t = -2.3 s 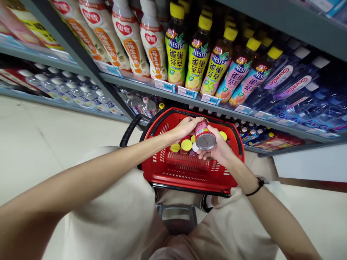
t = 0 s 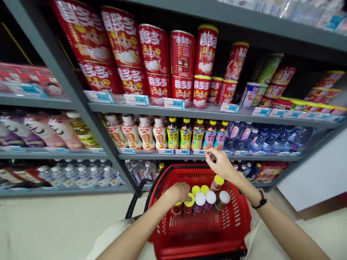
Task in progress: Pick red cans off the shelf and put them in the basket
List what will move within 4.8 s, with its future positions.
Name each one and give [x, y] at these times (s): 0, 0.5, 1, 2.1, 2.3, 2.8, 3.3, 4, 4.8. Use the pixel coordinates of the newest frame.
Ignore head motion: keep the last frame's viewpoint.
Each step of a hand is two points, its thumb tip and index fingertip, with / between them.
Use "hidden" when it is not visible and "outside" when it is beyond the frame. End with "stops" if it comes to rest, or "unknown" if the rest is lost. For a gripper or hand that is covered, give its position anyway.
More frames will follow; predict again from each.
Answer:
slim red can with yellow lid: [206, 51] [215, 52] [223, 53] [206, 182] [202, 180] [196, 165] [200, 174] [202, 180] [197, 191]
left hand: [191, 202]/[187, 192] [192, 201]/[188, 192] [193, 200]/[189, 193] [213, 191]/[210, 170] [208, 184]/[206, 167] [191, 159]/[191, 162] [195, 170]/[202, 174] [199, 175]/[208, 183] [207, 202]/[204, 190]

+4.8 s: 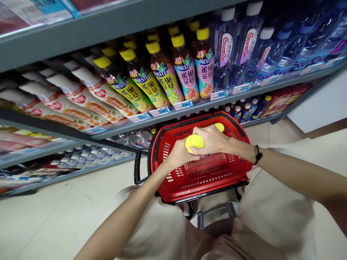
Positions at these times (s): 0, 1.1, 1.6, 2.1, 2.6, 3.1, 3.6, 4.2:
slim red can with yellow lid: [195, 144] hidden hidden [221, 158] stops
slim red can with yellow lid: outside outside outside outside outside outside hidden [177, 132]
right hand: [190, 149]/[195, 138] [206, 126]/[203, 126] [204, 130]/[202, 131] [208, 131]/[207, 132] [209, 131]/[209, 133] [208, 133]/[208, 134] [206, 134]/[207, 136] [182, 136]/[182, 139]

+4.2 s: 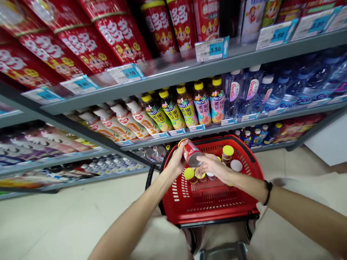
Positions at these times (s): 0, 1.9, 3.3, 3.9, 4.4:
slim red can with yellow lid: [190, 152] [192, 166] [199, 156] [204, 158] [214, 170]
left hand: [190, 140]/[190, 145] [195, 147]/[198, 157] [202, 159]/[195, 145] [187, 143]/[195, 147] [202, 167]/[204, 156]
right hand: [195, 157]/[194, 159] [195, 159]/[193, 155] [199, 170]/[199, 148] [201, 154]/[196, 165] [209, 174]/[209, 174]

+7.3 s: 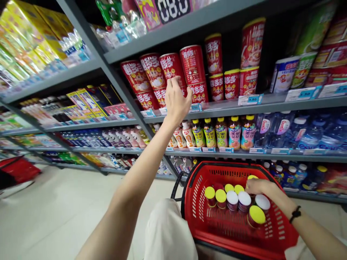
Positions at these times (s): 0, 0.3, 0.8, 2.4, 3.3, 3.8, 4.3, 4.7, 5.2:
wide red can with silver top: [193, 65] [194, 64] [195, 61] [234, 180] [231, 184] [230, 184] [229, 184] [229, 182] [229, 176]
left hand: [191, 86]/[184, 79] [201, 67]/[181, 54] [206, 70]/[180, 52] [232, 182]/[225, 171] [232, 190]/[226, 173] [241, 195]/[232, 186] [238, 192]/[231, 186] [239, 191]/[233, 188] [229, 180]/[222, 166]

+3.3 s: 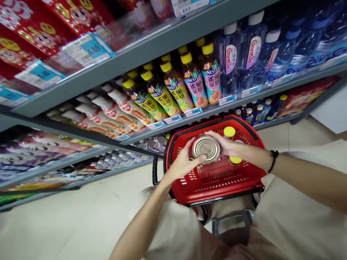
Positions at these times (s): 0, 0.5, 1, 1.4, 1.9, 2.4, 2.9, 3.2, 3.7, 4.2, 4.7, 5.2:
wide red can with silver top: [206, 149] [205, 150] [203, 150] [203, 148] [200, 144] [199, 143] [202, 144] [201, 144] [203, 146] [198, 142] [190, 140] [187, 144]
left hand: [207, 157]/[199, 139] [217, 158]/[208, 150] [214, 156]/[207, 150] [214, 155]/[209, 152] [200, 150]/[193, 133] [208, 160]/[181, 128] [192, 149]/[193, 133] [186, 148]/[192, 134] [202, 157]/[193, 137] [205, 155]/[193, 142] [176, 143]/[196, 140] [174, 142]/[200, 151]
right hand: [204, 133]/[204, 146] [204, 133]/[210, 142] [203, 133]/[208, 145] [204, 132]/[209, 142] [205, 128]/[211, 133] [208, 125]/[203, 126] [204, 128]/[199, 132] [205, 133]/[201, 133] [208, 126]/[204, 134] [212, 117]/[200, 129] [206, 119]/[204, 129] [203, 127]/[197, 135]

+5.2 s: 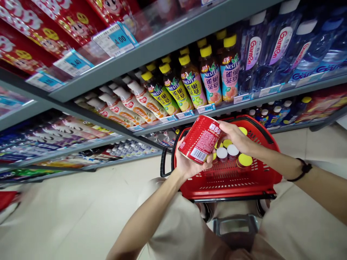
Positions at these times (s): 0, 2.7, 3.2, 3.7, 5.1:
wide red can with silver top: [200, 139] hidden [232, 167] [231, 171] [231, 171]
wide red can with silver top: [117, 12] [117, 12] [117, 12] [117, 12] outside
right hand: [217, 124]/[209, 132] [228, 145]/[226, 146] [228, 150]/[227, 149] [233, 146]/[232, 146] unknown

